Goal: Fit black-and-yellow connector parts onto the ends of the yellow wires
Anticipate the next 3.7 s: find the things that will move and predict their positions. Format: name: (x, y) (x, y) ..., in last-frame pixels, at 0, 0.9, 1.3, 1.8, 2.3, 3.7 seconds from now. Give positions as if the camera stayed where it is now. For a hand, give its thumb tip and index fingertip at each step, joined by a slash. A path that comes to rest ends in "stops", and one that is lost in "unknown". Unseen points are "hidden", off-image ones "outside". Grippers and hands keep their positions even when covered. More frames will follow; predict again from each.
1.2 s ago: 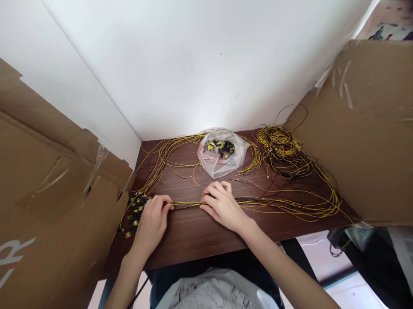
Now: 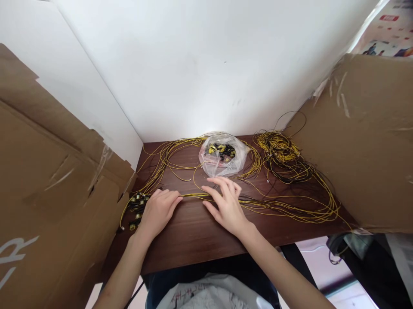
bundle of yellow and black wires with connectors: (244, 203) (243, 199) (238, 197) (241, 198) (242, 197) (244, 192)
left hand: (181, 198)/(178, 203) (179, 206)/(172, 207) (165, 206)/(159, 215) stops
right hand: (207, 201)/(202, 189) (193, 199)/(197, 201) (220, 196)/(232, 202) (311, 174)/(316, 188) (319, 171)/(328, 181) (205, 189)/(196, 201)

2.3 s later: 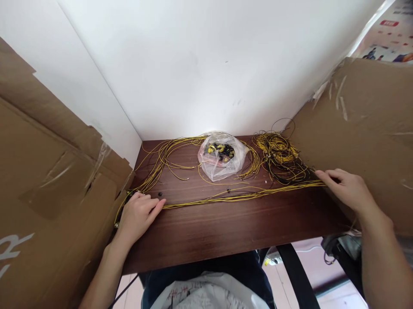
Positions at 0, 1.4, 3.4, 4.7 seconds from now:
bundle of yellow and black wires with connectors: (240, 197) (242, 193) (249, 205) (246, 208)
right hand: (316, 173)/(325, 183) (204, 189)/(194, 201) unknown

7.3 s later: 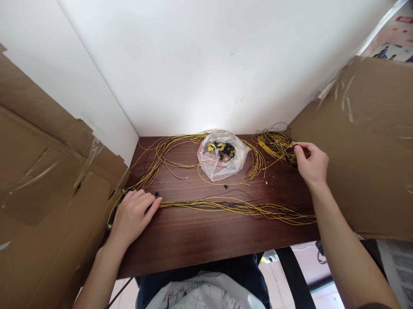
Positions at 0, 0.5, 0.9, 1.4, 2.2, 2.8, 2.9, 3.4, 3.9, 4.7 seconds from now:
single thin black wire: (292, 149) (287, 153) (269, 160) (269, 162) (247, 128) (250, 157) (250, 159) (246, 159) (250, 169) (226, 172)
left hand: (160, 200)/(151, 211) (182, 189)/(187, 185) (256, 164)/(262, 159) (266, 163)/(268, 154) (197, 83)/(201, 81) (223, 160)/(224, 159) (229, 170)/(228, 165) (214, 163)/(212, 164) (235, 177)/(236, 185) (192, 187)/(194, 196)
right hand: (297, 147)/(294, 144) (293, 151)/(288, 148) (268, 162)/(264, 158) (268, 162)/(268, 158) (269, 157)/(265, 155) (269, 155)/(263, 153) (270, 154)/(264, 153) (272, 156)/(266, 154) (271, 157)/(265, 154) (289, 151)/(287, 146)

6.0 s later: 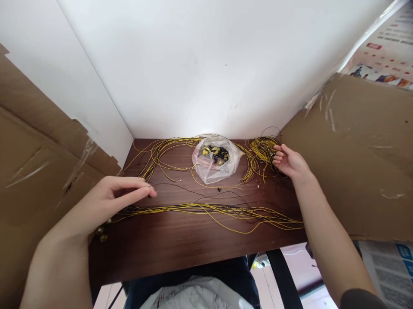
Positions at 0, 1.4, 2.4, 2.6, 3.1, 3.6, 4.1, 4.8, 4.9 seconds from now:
single thin black wire: (194, 192) (103, 140) (210, 260) (206, 244) (209, 249) (206, 248) (206, 247) stops
small black-and-yellow connector: hidden (38, 186) (188, 181) (190, 181) (196, 173) (197, 174) stops
left hand: (147, 200)/(150, 202) (17, 175)/(12, 178) (190, 167)/(192, 174) (191, 168)/(193, 174) (197, 177)/(198, 173) (196, 175)/(197, 172) (198, 177)/(198, 176) stops
right hand: (279, 143)/(275, 148) (332, 151)/(306, 150) (192, 183)/(188, 178) (193, 184)/(189, 181) (200, 176)/(197, 175) (202, 175)/(199, 175) (201, 176)/(199, 177) (201, 178)/(199, 180) (201, 178)/(199, 180)

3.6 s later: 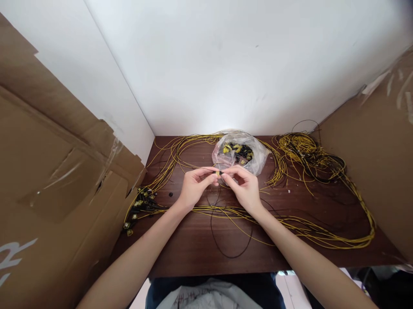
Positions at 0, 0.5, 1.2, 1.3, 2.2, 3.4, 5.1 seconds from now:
single thin black wire: (231, 257) (231, 257) (230, 254) (230, 253) (229, 250) (230, 250) (226, 244)
small black-and-yellow connector: (219, 174) (220, 175) (219, 176) (219, 177) (221, 173) (220, 175) (155, 198)
left hand: (219, 176)/(219, 172) (220, 177)/(220, 176) (219, 179)/(222, 175) (220, 179)/(222, 176) (219, 177)/(217, 170) (220, 178)/(219, 174) (157, 201)/(155, 200)
right hand: (225, 175)/(221, 175) (224, 177)/(221, 177) (224, 178)/(221, 181) (224, 178)/(221, 181) (227, 175)/(224, 174) (225, 177)/(221, 173) (363, 205)/(358, 196)

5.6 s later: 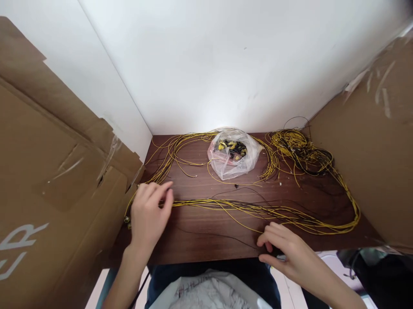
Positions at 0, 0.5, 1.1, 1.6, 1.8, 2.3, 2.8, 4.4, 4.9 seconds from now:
bundle of yellow and black wires with connectors: (253, 209) (253, 209) (253, 209) (252, 208) (252, 209) (252, 207) (258, 199) (267, 208) (267, 210)
single thin black wire: (223, 236) (231, 216) hidden hidden hidden hidden hidden hidden hidden
left hand: (173, 194)/(175, 186) (224, 240)/(225, 197) (221, 202)/(218, 203) (224, 201)/(217, 201) (223, 199)/(218, 199) (221, 201)/(217, 201) (206, 206)/(193, 208) (161, 198)/(161, 203) (163, 197)/(161, 202)
right hand: (260, 252)/(263, 253) (253, 214)/(254, 215) (226, 205)/(225, 204) (225, 205)/(223, 202) (224, 202)/(224, 203) (226, 202)/(225, 202) (250, 200)/(252, 209) unknown

